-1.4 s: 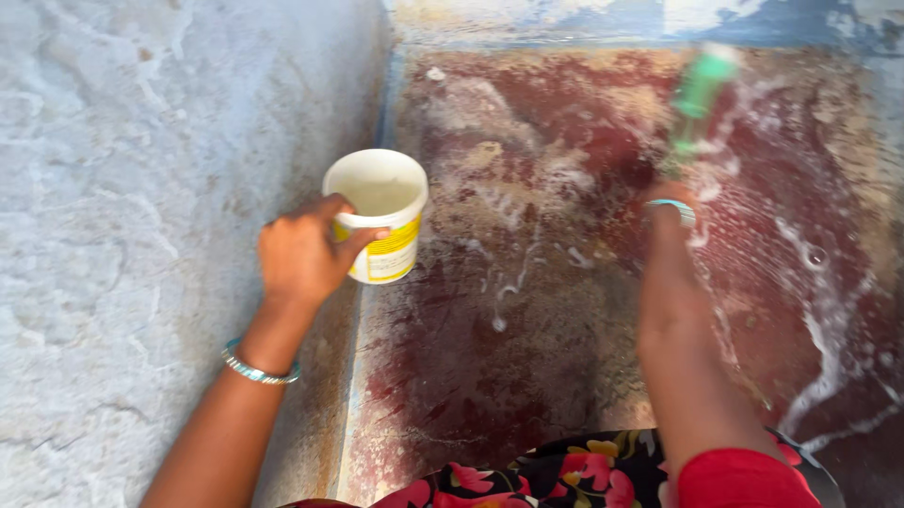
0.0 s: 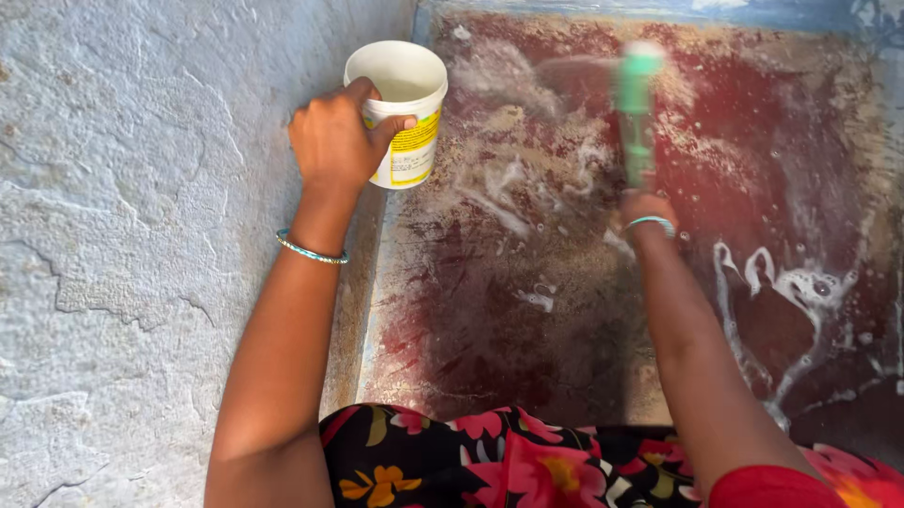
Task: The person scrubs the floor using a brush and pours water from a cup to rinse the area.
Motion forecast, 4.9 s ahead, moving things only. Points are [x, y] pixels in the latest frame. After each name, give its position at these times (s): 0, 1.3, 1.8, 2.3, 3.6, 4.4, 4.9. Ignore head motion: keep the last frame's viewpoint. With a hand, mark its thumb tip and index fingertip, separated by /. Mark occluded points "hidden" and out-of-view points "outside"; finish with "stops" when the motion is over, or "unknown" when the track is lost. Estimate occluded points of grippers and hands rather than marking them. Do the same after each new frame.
white plastic cup with yellow label: [398, 113] [421, 106] [417, 88] [418, 62] [430, 122] [483, 154] [598, 196]
green long-handled scrub brush: [637, 120] [675, 155] [476, 140] [469, 123] [729, 289] [806, 278] [836, 253]
left hand: [416, 121]/[373, 98] [432, 123]/[399, 105] [428, 110]/[395, 95] [431, 86]/[394, 75] [435, 132]/[402, 111] [483, 170]/[456, 151] [598, 209]/[582, 181]
right hand: [629, 196]/[640, 193] [640, 242]/[648, 242] [509, 195]/[511, 182] [493, 172]/[503, 158] [648, 348]/[652, 354] [723, 306]/[724, 296] [751, 292]/[764, 284]

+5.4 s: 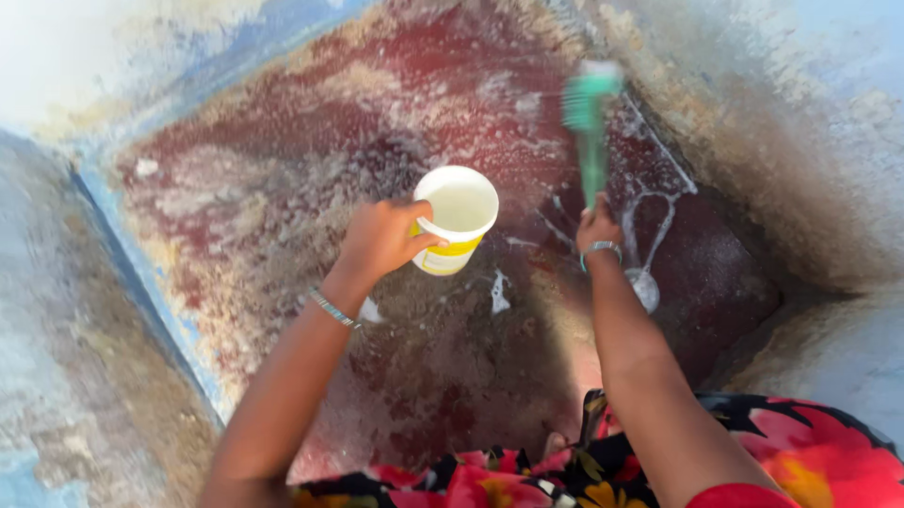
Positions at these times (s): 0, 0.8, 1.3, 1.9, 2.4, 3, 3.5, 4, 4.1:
white plastic cup with yellow label: [453, 220] [267, 367] [311, 371] [273, 386] [266, 364] [161, 328] [199, 273] [255, 255] [258, 259]
green long-handled scrub brush: [590, 134] [577, 87] [533, 11] [354, 156] [374, 192] [420, 236] [438, 198] [585, 176] [601, 175]
left hand: [443, 246]/[427, 221] [267, 407]/[237, 399] [306, 421]/[282, 421] [279, 418]/[258, 429] [268, 388]/[231, 392] [176, 333]/[102, 341] [217, 269]/[166, 273] [267, 262]/[228, 257] [266, 263]/[225, 259]
right hand: [580, 216]/[598, 193] [594, 160]/[604, 137] [548, 81]/[554, 71] [443, 194]/[432, 179] [444, 243]/[451, 237] [491, 300]/[481, 278] [478, 273]/[482, 260] [556, 245]/[563, 234] [550, 248]/[556, 239]

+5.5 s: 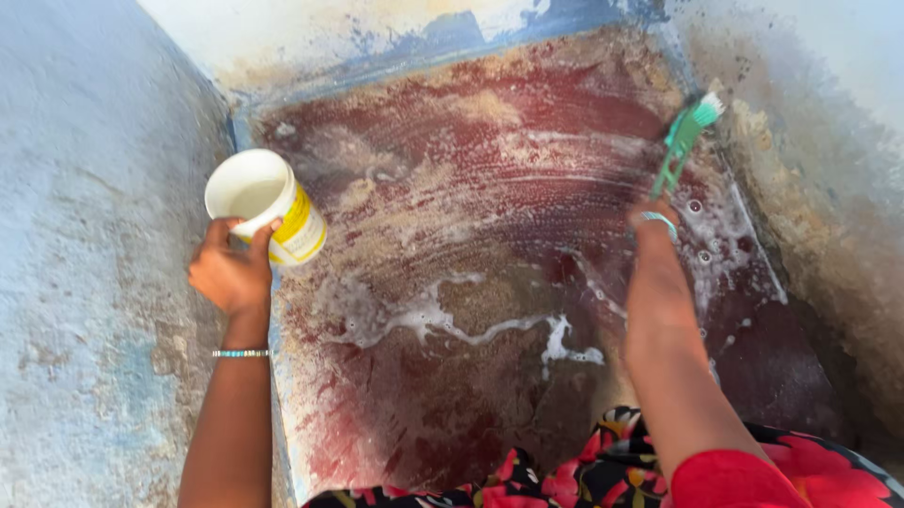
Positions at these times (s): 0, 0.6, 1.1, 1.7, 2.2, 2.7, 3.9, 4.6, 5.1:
white plastic cup with yellow label: [267, 207] [287, 199] [355, 198] [416, 202] [385, 198] [344, 204] [271, 340] [229, 251] [252, 222]
green long-handled scrub brush: [679, 150] [547, 167] [461, 241] [508, 269] [458, 306] [468, 298] [376, 316] [341, 294] [523, 202]
left hand: [275, 221]/[237, 226] [298, 210]/[261, 218] [361, 214]/[325, 212] [415, 222]/[383, 213] [388, 212]/[354, 206] [356, 211]/[318, 207] [260, 306]/[225, 293] [234, 250]/[189, 253] [263, 224]/[227, 230]
right hand: [585, 206]/[589, 209] [561, 262]/[566, 263] [519, 331]/[525, 329] [540, 362]/[547, 365] [508, 396]/[512, 364] [488, 397]/[495, 396] [428, 367]/[440, 357] [421, 350]/[413, 333] [517, 299]/[516, 280]

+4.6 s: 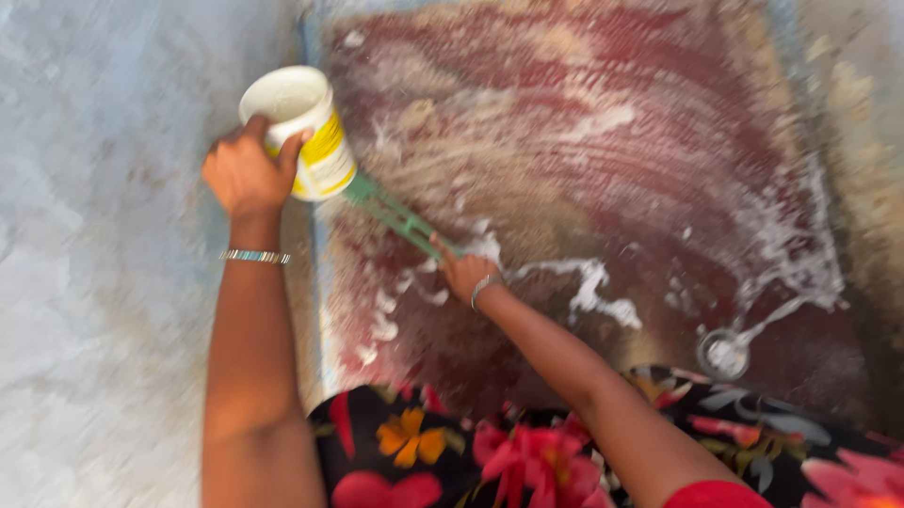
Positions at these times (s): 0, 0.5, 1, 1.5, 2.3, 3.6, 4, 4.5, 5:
white plastic cup with yellow label: [302, 133] [324, 111] [323, 128] [403, 111] [418, 150] [452, 155] [449, 157] [408, 143] [382, 139]
green long-handled scrub brush: [388, 210] [582, 147] [720, 95] [446, 211] [621, 195] [755, 146] [718, 111] [434, 167] [626, 139]
left hand: [307, 132]/[267, 128] [334, 115]/[300, 115] [333, 129]/[298, 126] [415, 122]/[381, 114] [427, 157]/[395, 140] [459, 173]/[433, 159] [450, 173]/[426, 159] [417, 159]/[390, 148] [392, 149]/[362, 139]
right hand: [456, 276]/[451, 260] [557, 244]/[559, 227] [665, 172]/[678, 166] [512, 276]/[501, 259] [609, 286]/[612, 282] [698, 203]/[715, 202] [625, 189]/[636, 187] [476, 201]/[478, 192] [581, 236]/[592, 235]

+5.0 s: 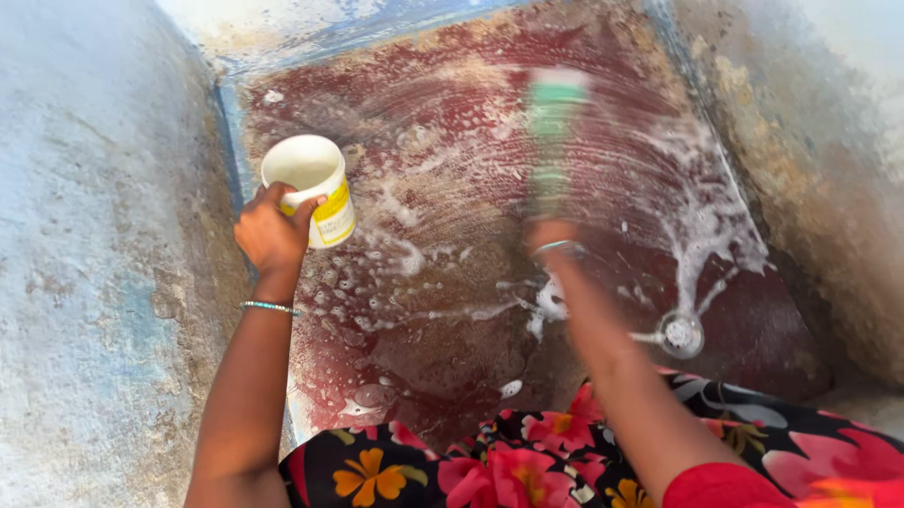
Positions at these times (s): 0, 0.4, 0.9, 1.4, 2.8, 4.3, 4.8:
white plastic cup with yellow label: [311, 190] [325, 190] [346, 185] [335, 180] [289, 218] [328, 209] [369, 206]
green long-handled scrub brush: [551, 148] [539, 165] [399, 254] [564, 228] [595, 96] [687, 135] [575, 162]
left hand: [323, 199]/[290, 194] [337, 202]/[302, 195] [358, 197]/[322, 189] [351, 191]/[315, 182] [300, 229]/[266, 223] [337, 221]/[310, 214] [370, 226]/[339, 214]
right hand: [529, 245]/[539, 242] [550, 256]/[559, 258] [456, 321]/[463, 319] [529, 307]/[537, 312] [524, 183]/[537, 162] [673, 211]/[692, 193] [552, 245]/[547, 232]

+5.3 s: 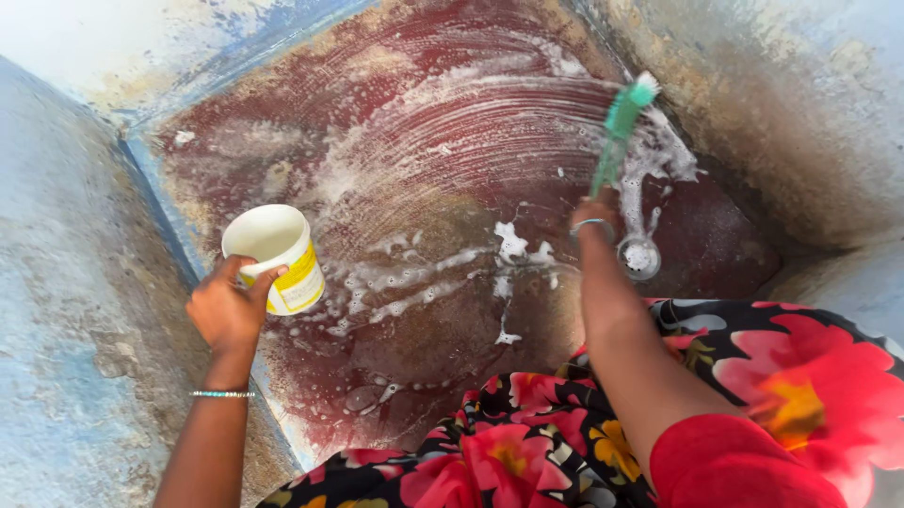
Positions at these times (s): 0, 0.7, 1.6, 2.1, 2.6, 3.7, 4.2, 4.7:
white plastic cup with yellow label: [275, 258] [291, 231] [231, 214] [240, 246] [299, 297] [234, 274] [244, 262] [283, 210]
green long-handled scrub brush: [617, 138] [588, 151] [370, 247] [558, 136] [360, 310] outside [456, 12] [437, 45]
left hand: [282, 264]/[248, 260] [303, 239]/[270, 233] [250, 224]/[210, 224] [255, 250]/[213, 247] [296, 275]/[279, 263] [232, 301]/[205, 302] [245, 289]/[220, 289] [288, 230]/[260, 229]
right hand: [577, 194]/[586, 200] [555, 230]/[559, 220] [435, 316]/[434, 308] [545, 201]/[561, 182] [422, 330]/[406, 294] [526, 58]/[532, 59] [503, 64]/[505, 50] [453, 113]/[462, 126]

